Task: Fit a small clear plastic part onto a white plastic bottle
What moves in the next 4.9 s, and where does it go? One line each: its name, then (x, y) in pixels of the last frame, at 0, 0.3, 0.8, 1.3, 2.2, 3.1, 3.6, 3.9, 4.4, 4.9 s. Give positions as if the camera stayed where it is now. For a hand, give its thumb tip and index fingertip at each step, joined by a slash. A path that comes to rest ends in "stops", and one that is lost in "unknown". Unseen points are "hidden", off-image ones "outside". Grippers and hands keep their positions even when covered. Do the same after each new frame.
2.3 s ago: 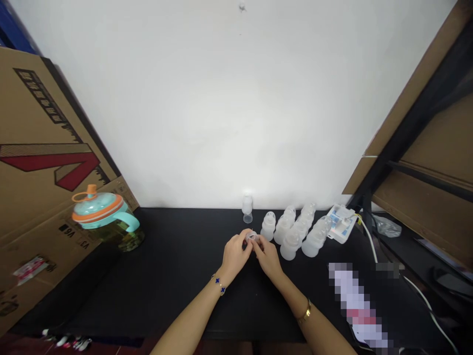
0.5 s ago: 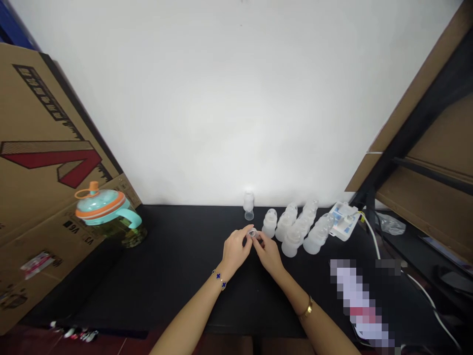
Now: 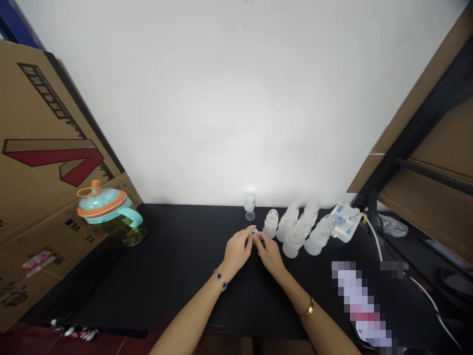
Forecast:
left hand: (251, 236)/(256, 227) (251, 237)/(256, 228) (251, 237)/(256, 229) (252, 236)/(256, 230) (252, 236)/(256, 230) (251, 229)/(253, 226) (250, 228)/(253, 234) (249, 226)/(251, 230) (253, 232)/(254, 230) (254, 233)/(255, 234)

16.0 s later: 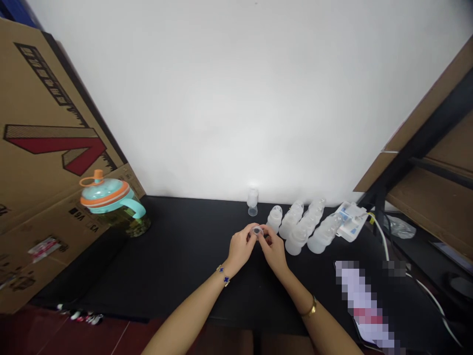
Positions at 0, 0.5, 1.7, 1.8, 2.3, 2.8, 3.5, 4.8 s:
left hand: (256, 231)/(260, 226) (255, 231)/(259, 226) (256, 229)/(259, 226) (256, 230)/(259, 226) (252, 235)/(256, 230) (250, 236)/(255, 230) (254, 225)/(253, 228) (248, 222)/(245, 215)
right hand: (258, 231)/(256, 229) (257, 233)/(255, 229) (251, 237)/(255, 229) (251, 238)/(255, 229) (251, 242)/(251, 231) (250, 242)/(250, 231) (252, 239)/(258, 221) (260, 230)/(259, 231)

